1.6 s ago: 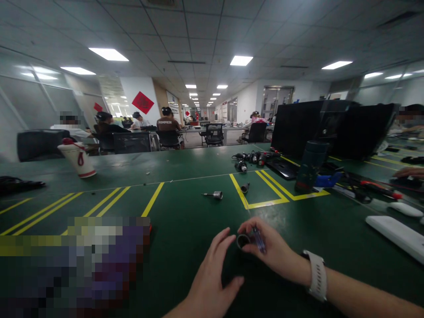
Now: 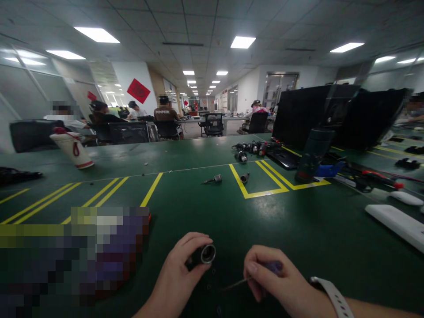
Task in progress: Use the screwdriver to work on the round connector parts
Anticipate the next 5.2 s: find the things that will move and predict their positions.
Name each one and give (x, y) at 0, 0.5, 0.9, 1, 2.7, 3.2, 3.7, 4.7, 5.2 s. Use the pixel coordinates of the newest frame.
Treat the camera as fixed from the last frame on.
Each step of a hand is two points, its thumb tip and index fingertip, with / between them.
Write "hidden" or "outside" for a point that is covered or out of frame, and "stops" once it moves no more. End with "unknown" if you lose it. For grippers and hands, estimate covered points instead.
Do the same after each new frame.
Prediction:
purple-handled screwdriver: (260, 274) (262, 287) hidden hidden (235, 293) (237, 296) (239, 298) (262, 262) (261, 253)
round metal connector: (207, 254) (207, 254) (208, 256) (210, 256) (215, 268) (214, 266) (209, 262) (208, 253) (210, 254)
left hand: (204, 261)/(214, 247) (208, 266)/(213, 242) (206, 269)/(216, 244) (208, 271)/(217, 243) (214, 266)/(222, 255) (214, 264)/(221, 252) (210, 256)/(215, 245) (208, 256)/(212, 235) (209, 258)/(214, 240)
right hand: (244, 260)/(247, 284) (238, 283)/(253, 307) unknown

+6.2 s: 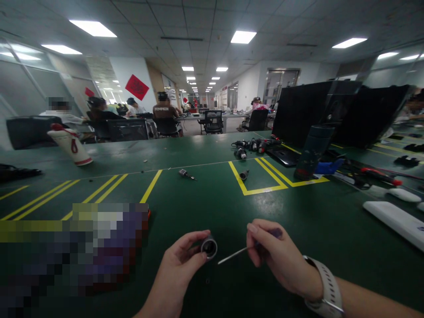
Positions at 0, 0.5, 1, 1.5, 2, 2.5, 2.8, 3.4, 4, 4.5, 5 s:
purple-handled screwdriver: (258, 242) (239, 281) (230, 279) (230, 280) (228, 283) (227, 285) (226, 287) (226, 281) (247, 274) (258, 268) (251, 257)
round metal connector: (209, 248) (209, 250) (208, 254) (209, 256) (209, 255) (209, 253) (209, 254) (210, 255) (200, 245) (202, 247) (206, 250)
left hand: (211, 251)/(210, 234) (213, 253)/(210, 240) (211, 252)/(209, 245) (213, 253)/(211, 247) (212, 254)/(211, 252) (214, 253)/(210, 247) (213, 252)/(211, 248) (213, 253)/(209, 251) (203, 249)/(204, 236) (204, 251)/(206, 236) (207, 254)/(211, 237)
right hand: (246, 226)/(249, 250) (235, 287)/(234, 302) (230, 296)/(234, 307) (232, 293)/(233, 310) (227, 297)/(235, 315) (224, 297)/(233, 314) (224, 301)/(233, 313) (228, 292)/(235, 312) (223, 270)/(233, 296) (230, 267)/(249, 289) (242, 246)/(243, 272)

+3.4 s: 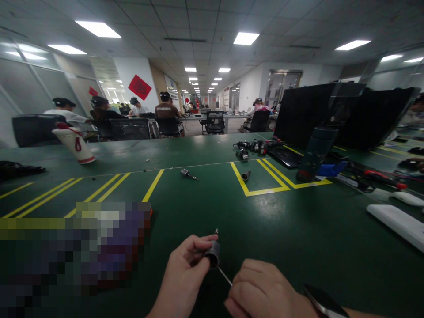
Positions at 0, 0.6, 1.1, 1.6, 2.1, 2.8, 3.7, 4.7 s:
purple-handled screwdriver: (229, 282) (250, 275) (261, 269) (254, 257) (244, 283) (235, 279) (218, 196) (216, 186)
round metal connector: (186, 173) (186, 173) (186, 173) (186, 173) (186, 173) (186, 173) (186, 173) (201, 200)
round metal connector: (212, 255) (203, 245) (204, 247) (208, 250) (211, 256) (213, 261) (204, 232) (202, 232)
left hand: (215, 253)/(212, 251) (205, 249)/(206, 236) (206, 251)/(209, 236) (210, 254)/(214, 237) (214, 254)/(218, 244) (216, 253)/(221, 251) (209, 244)/(221, 238) (203, 246)/(217, 238)
right hand: (231, 292)/(237, 313) (226, 270)/(235, 297) (233, 267)/(252, 290) (245, 247)/(246, 273) (237, 284)/(234, 300) (238, 292)/(236, 309) (210, 203)/(211, 203) (214, 201)/(214, 195)

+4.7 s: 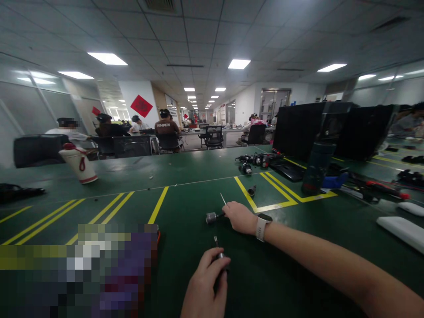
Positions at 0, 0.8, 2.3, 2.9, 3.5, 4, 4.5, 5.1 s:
purple-handled screwdriver: (225, 202) (276, 189) (279, 197) (271, 207) (256, 226) (251, 226) (253, 246) (248, 263)
round metal connector: (213, 218) (269, 198) (279, 204) (276, 199) (253, 219) (219, 248) (213, 243) (218, 251)
round metal connector: (219, 254) (227, 264) (276, 212) stops
round metal connector: (252, 191) (252, 191) (255, 189) (260, 205) (259, 208) stops
left hand: (220, 272)/(233, 261) (221, 274)/(233, 256) (257, 193)/(253, 188) (263, 209)/(259, 201) (238, 254)/(249, 229) (222, 247)/(224, 236) (222, 244)/(217, 244) (224, 249)/(221, 253)
right hand: (224, 219)/(223, 212) (275, 200)/(272, 195) (272, 194)/(270, 190) (270, 198)/(268, 195) (242, 234)/(243, 225) (253, 213)/(251, 227) (243, 248)/(243, 250) (244, 266)/(234, 265)

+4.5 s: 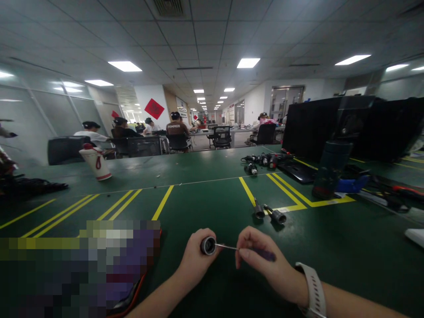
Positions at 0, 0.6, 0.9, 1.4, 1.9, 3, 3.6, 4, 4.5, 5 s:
purple-handled screwdriver: (250, 252) (244, 269) (242, 250) (243, 252) (238, 253) (245, 257) (244, 257) (241, 251) (235, 252) (236, 252)
round metal connector: (209, 246) (213, 254) stops
left hand: (221, 247)/(216, 247) (222, 252)/(219, 256) (221, 254)/(217, 258) (220, 255)/(218, 259) (219, 253)/(216, 258) stops
right hand: (239, 253)/(240, 255) (240, 273)/(229, 270) (236, 246)/(235, 255) (237, 248)/(236, 260) (237, 250)/(234, 261) (237, 254)/(232, 265) (236, 252)/(232, 263) (238, 247)/(234, 257) stops

